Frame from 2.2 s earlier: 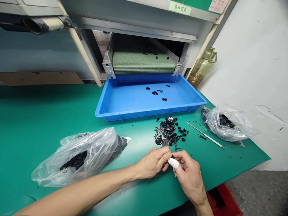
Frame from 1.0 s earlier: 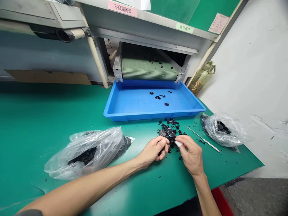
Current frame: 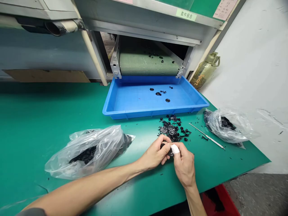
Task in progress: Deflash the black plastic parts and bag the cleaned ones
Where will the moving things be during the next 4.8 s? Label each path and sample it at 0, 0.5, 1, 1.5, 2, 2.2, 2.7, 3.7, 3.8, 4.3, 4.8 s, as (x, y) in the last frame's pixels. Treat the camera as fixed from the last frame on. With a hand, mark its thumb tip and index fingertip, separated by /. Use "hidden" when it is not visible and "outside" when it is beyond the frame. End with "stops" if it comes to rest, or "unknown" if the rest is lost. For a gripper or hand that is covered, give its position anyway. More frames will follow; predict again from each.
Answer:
handful of black plastic discs: (165, 148) (158, 144) (159, 142) (160, 139) (161, 137) (158, 139) (163, 152) (169, 153) (170, 154) (158, 142) (159, 146)
left hand: (172, 143)/(171, 145) (165, 134)/(163, 138) (173, 143)/(168, 149) (178, 157)/(172, 165) (164, 131)/(165, 133) (160, 127)/(163, 134) (172, 140)/(171, 145) (175, 143)/(171, 154) (175, 142)/(171, 153) (161, 130)/(163, 135) (166, 134)/(165, 139)
right hand: (175, 148)/(169, 148) (176, 135)/(172, 135) (179, 152)/(173, 148) (175, 160)/(176, 161) (173, 143)/(168, 139) (175, 145)/(172, 145) (177, 147)/(178, 141) (171, 150)/(169, 149) (174, 147)/(170, 148) (178, 140)/(172, 138) (178, 140)/(174, 141)

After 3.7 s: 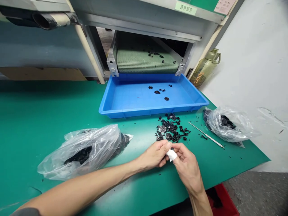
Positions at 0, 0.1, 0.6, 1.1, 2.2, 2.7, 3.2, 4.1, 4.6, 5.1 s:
handful of black plastic discs: (168, 153) (168, 153) (157, 142) (157, 145) (158, 145) (162, 145) (170, 159) (144, 152) (149, 153) (153, 157)
left hand: (174, 143)/(169, 154) (173, 142)/(169, 153) (160, 129)/(161, 135) (164, 134)/(163, 138) (166, 135)/(165, 140) (173, 144)/(170, 144) (176, 152)/(170, 161) (147, 135)/(151, 140) (160, 147)/(158, 157) (165, 155)/(159, 163)
right hand: (170, 150)/(168, 148) (172, 146)/(168, 147) (177, 139)/(170, 137) (177, 139)/(173, 140) (182, 142)/(176, 142) (179, 145)/(171, 139) (176, 158)/(169, 150) (169, 141)/(161, 137) (168, 161)/(159, 155) (169, 163)/(162, 150)

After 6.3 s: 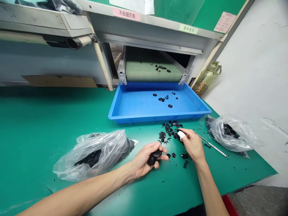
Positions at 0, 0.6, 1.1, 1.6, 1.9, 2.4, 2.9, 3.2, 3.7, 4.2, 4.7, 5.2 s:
handful of black plastic discs: (154, 157) (162, 159) (160, 153) (162, 158) (162, 158) (162, 160) (162, 162) (157, 155) (158, 159) (162, 154) (166, 166) (166, 157)
shiny black plastic disc: (180, 133) (170, 162) hidden hidden hidden hidden hidden hidden hidden hidden hidden hidden
left hand: (161, 143)/(161, 149) (174, 158)/(170, 166) (166, 143)/(168, 144) (171, 148)/(169, 153) (175, 156)/(172, 164) (175, 159)/(170, 168) (168, 150)/(165, 157) (163, 144)/(166, 144) (168, 144)/(166, 149) (174, 153)/(171, 158) (177, 168)/(169, 174) (174, 156)/(167, 162)
right hand: (181, 134)/(177, 130) (174, 161)/(170, 161) (182, 139)/(177, 137) (177, 162)/(169, 157) (176, 160)/(170, 155) (175, 158)/(173, 161) (170, 137)/(161, 136) (176, 137)/(172, 129) (181, 136)/(179, 133) (174, 157)/(175, 155) (180, 170)/(176, 168) (175, 134)/(170, 129)

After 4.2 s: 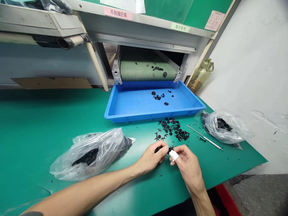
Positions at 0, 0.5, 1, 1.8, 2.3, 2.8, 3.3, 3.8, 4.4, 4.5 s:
handful of black plastic discs: (159, 149) (163, 161) (162, 151) (167, 143) (237, 118) (231, 123) hidden hidden hidden hidden
round black plastic disc: hidden hidden hidden (190, 142) (193, 141) (197, 142) (187, 149) (169, 151) (163, 137) (162, 138)
left hand: (169, 147)/(167, 153) (173, 161)/(166, 168) (170, 150)/(164, 157) (177, 136)/(169, 144) (238, 120)/(232, 120) (240, 112)/(237, 115) (191, 146)/(185, 151) (169, 141)/(170, 144) (164, 132)/(163, 135) (165, 132)/(165, 134)
right hand: (170, 152)/(171, 150) (177, 164)/(172, 162) (171, 130)/(166, 126) (190, 143)/(188, 139) (194, 147)/(190, 135) (198, 146)/(194, 137) (188, 152)/(183, 144) (175, 143)/(171, 146) (177, 126)/(174, 126) (178, 130)/(175, 131)

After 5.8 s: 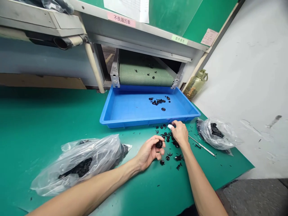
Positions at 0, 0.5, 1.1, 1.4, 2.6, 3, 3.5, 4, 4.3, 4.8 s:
slim metal trimming knife: (202, 146) (202, 146) (202, 146) (202, 146) (202, 146) (196, 143) (195, 146) (175, 163) (171, 162) (170, 164)
round black plastic disc: (159, 144) (161, 144) (164, 144) (165, 144) hidden hidden hidden hidden hidden hidden
round black plastic disc: (173, 125) (176, 153) (175, 155) hidden hidden hidden hidden hidden hidden hidden
small black plastic cap: hidden hidden hidden (165, 163) (165, 163) (165, 163) (167, 158) (165, 156) (166, 155) (165, 158)
left hand: (161, 139)/(163, 140) (171, 148)/(169, 154) (172, 149)/(169, 156) (168, 141)/(166, 140) (196, 126)/(205, 128) (166, 165)/(165, 157) (171, 164)/(169, 158) (168, 159)/(166, 155) (168, 159)/(167, 154) (170, 162)/(166, 157)
right hand: (173, 126)/(171, 125) (173, 156)/(170, 150) (174, 152)/(168, 151) (189, 153)/(180, 146) (198, 151)/(193, 144) (196, 142)/(192, 142) (200, 151)/(194, 146) (181, 168)/(172, 158) (176, 168)/(168, 160) (174, 166)/(168, 164)

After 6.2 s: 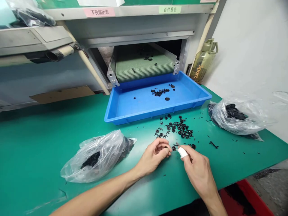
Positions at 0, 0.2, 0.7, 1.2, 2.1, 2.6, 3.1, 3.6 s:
slim metal trimming knife: (181, 148) (181, 149) (213, 183) (183, 150) (224, 195) (214, 198) (212, 193) (214, 195)
small black plastic cap: (174, 148) (174, 148) (174, 148) (174, 148) (174, 148) (171, 153) stops
left hand: (169, 148)/(169, 145) (170, 150)/(168, 146) (172, 155)/(170, 149) (170, 153)/(169, 147) (167, 143)/(164, 143) (174, 156)/(172, 151) (175, 157)/(174, 154) (175, 159)/(173, 154)
right hand: (184, 151)/(177, 149) (187, 154)/(178, 147) (182, 161)/(175, 155) (189, 157)/(182, 149) (190, 162)/(183, 153) (182, 168)/(175, 157) (180, 167)/(175, 156) (182, 169)/(175, 159)

